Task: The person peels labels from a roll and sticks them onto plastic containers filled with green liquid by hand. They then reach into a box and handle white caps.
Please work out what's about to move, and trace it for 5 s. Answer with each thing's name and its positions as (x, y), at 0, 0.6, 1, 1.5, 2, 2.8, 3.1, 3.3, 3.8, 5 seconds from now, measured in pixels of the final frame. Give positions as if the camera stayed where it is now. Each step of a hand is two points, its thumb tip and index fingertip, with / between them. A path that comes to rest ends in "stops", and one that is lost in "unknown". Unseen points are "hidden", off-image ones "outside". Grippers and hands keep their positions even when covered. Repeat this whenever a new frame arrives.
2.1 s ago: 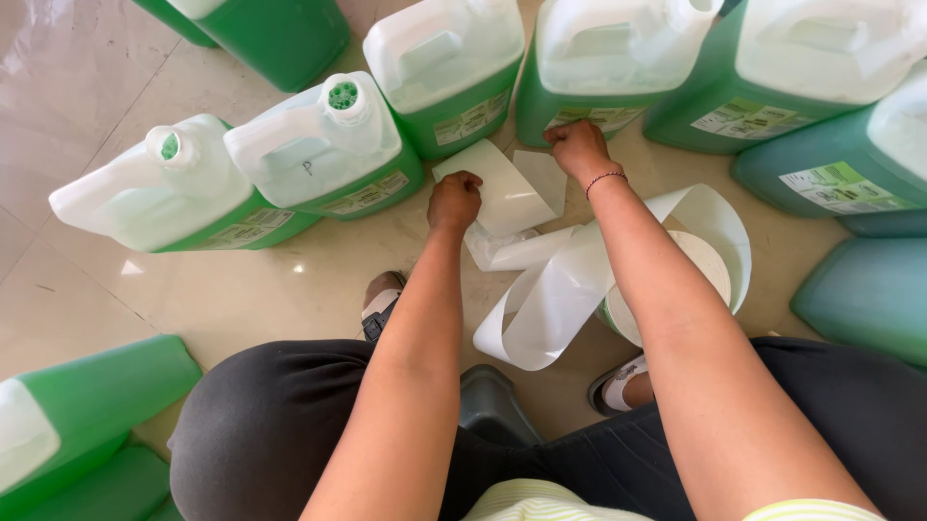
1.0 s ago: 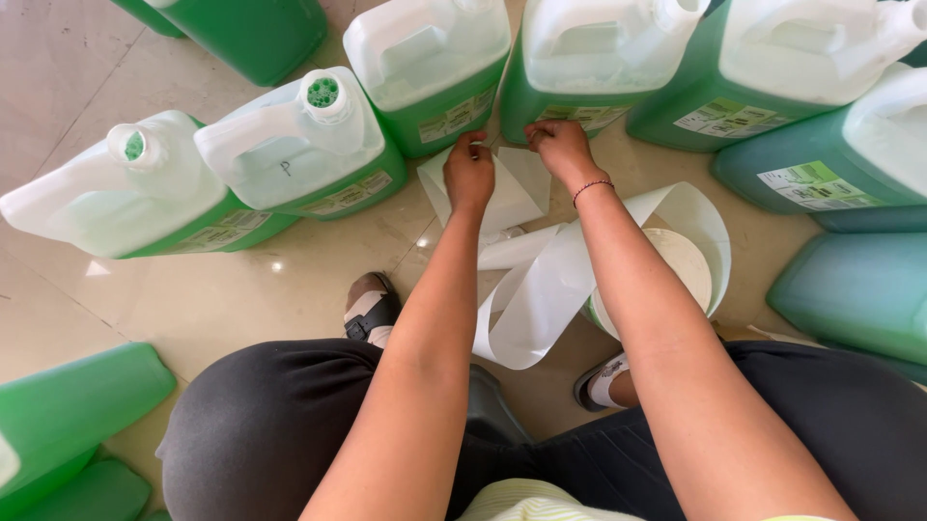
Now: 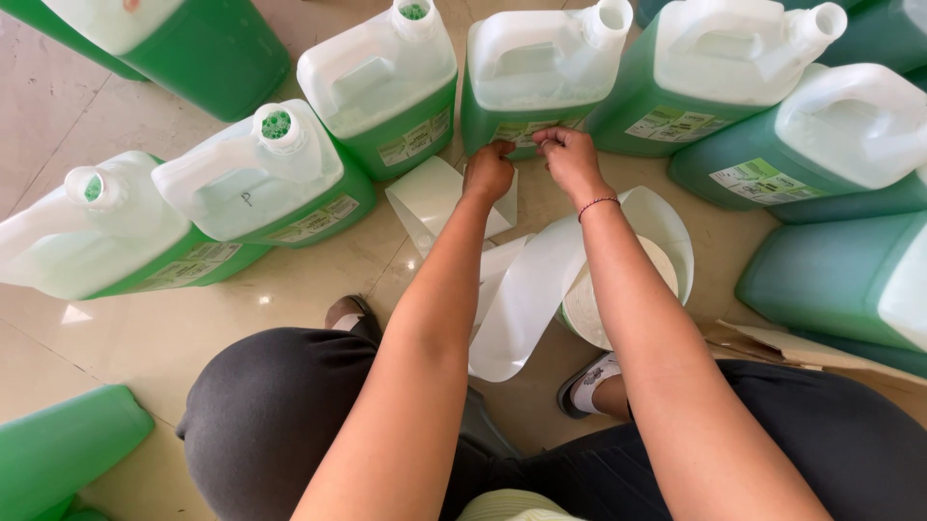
white plastic plug cap: hidden hidden hidden hidden hidden (434, 18) (423, 26) (418, 29) (414, 36) (424, 40)
white label backing paper strip: (501, 256) (494, 260) (479, 276) (475, 293) stops
left hand: (502, 161)/(510, 144) (439, 191)/(437, 170) (426, 241)/(423, 227) (441, 257)/(430, 235) (435, 265)/(430, 245) (437, 39)/(424, 26) (424, 36)/(412, 19) (425, 37)/(414, 29) (418, 47)/(419, 21) (424, 33)/(421, 32)
right hand: (545, 143)/(534, 140) (511, 160)/(498, 156) (473, 176)/(462, 174) (458, 256)/(442, 241) (459, 259)/(450, 250) outside (440, 15)/(435, 0) (440, 19)/(436, 10) (440, 29)/(452, 26) (451, 19)/(455, 22)

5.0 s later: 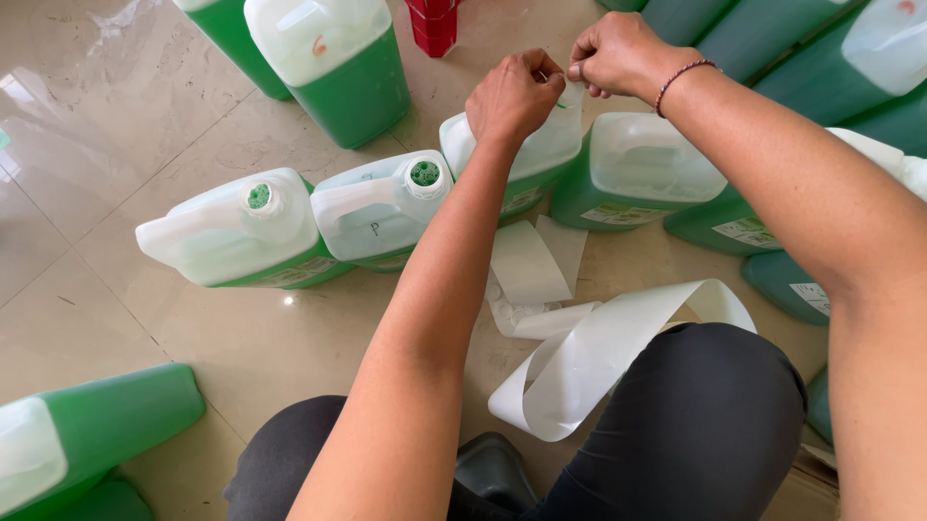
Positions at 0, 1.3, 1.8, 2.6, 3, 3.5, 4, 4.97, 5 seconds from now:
white plastic plug cap: hidden hidden hidden hidden hidden hidden (500, 180) (458, 175) (458, 174)
left hand: (556, 81)/(550, 79) (559, 80)/(554, 72) (557, 104)/(548, 49) (554, 143)/(537, 57) (441, 170)/(442, 128) (445, 178)/(443, 141) (445, 185)/(448, 146) (443, 178)/(447, 165) (442, 178)/(447, 166)
right hand: (574, 73)/(576, 76) (579, 86)/(583, 73) (494, 271)/(484, 266) (487, 291)/(482, 269) (519, 300)/(503, 285) (514, 296)/(505, 285) (495, 187)/(493, 181) (467, 186)/(455, 162) (467, 185)/(456, 162)

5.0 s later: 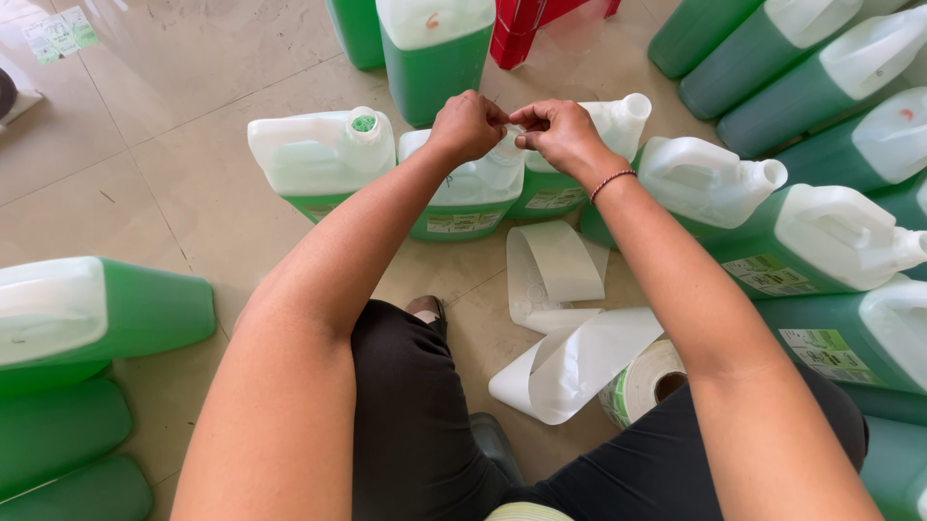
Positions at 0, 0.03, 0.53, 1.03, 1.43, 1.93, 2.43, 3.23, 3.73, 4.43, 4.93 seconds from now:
white plastic plug cap: (513, 132) (513, 132) (518, 136) (510, 150) (503, 144) (535, 155) hidden hidden hidden (527, 133) (535, 140)
left hand: (499, 131)/(505, 122) (498, 132)/(504, 123) (501, 136)/(506, 127) (498, 149)/(500, 143) (496, 145)/(495, 142) (521, 151)/(519, 148) (518, 148)/(517, 147) (513, 145)/(512, 136) (520, 154)/(511, 140) (529, 160)/(515, 142) (535, 164)/(523, 148)
right hand: (519, 142)/(515, 119) (519, 142)/(515, 119) (523, 140)/(524, 128) (518, 143)/(520, 139) (509, 145)/(513, 135) (540, 142)/(543, 140) (536, 142)/(539, 140) (514, 137)/(535, 133) (523, 146)/(534, 137) (525, 146)/(542, 151) (528, 148)/(546, 152)

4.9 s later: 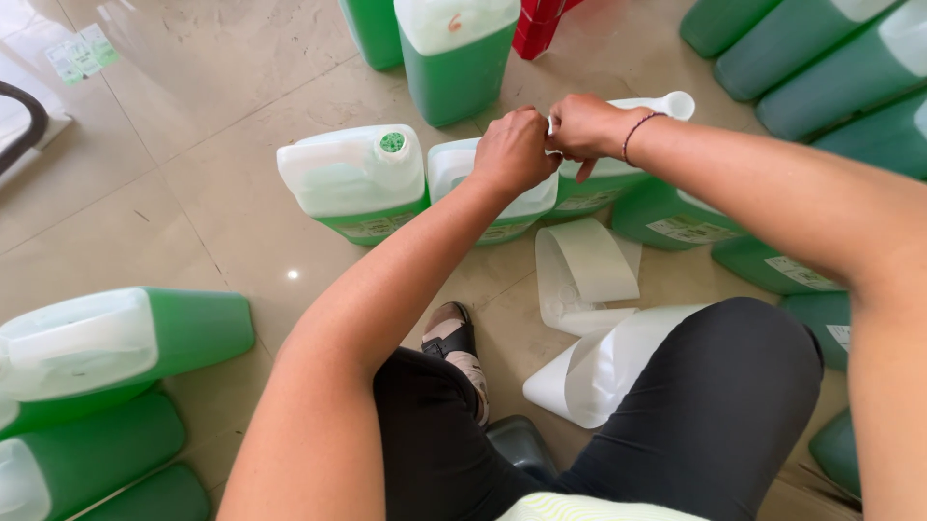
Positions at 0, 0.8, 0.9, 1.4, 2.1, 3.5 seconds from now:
white plastic plug cap: (550, 130) (550, 135) (549, 134) (516, 124) (471, 109) hidden
left hand: (555, 162)/(542, 146) (546, 156)/(534, 140) (546, 153)/(535, 133) (551, 124)/(544, 77) (543, 258)/(545, 241) (558, 175)/(556, 175)
right hand: (547, 145)/(565, 148) (546, 145)/(561, 155) (548, 139)/(557, 150) (581, 181)/(582, 196) (573, 271)/(568, 246) (582, 168)/(576, 150)

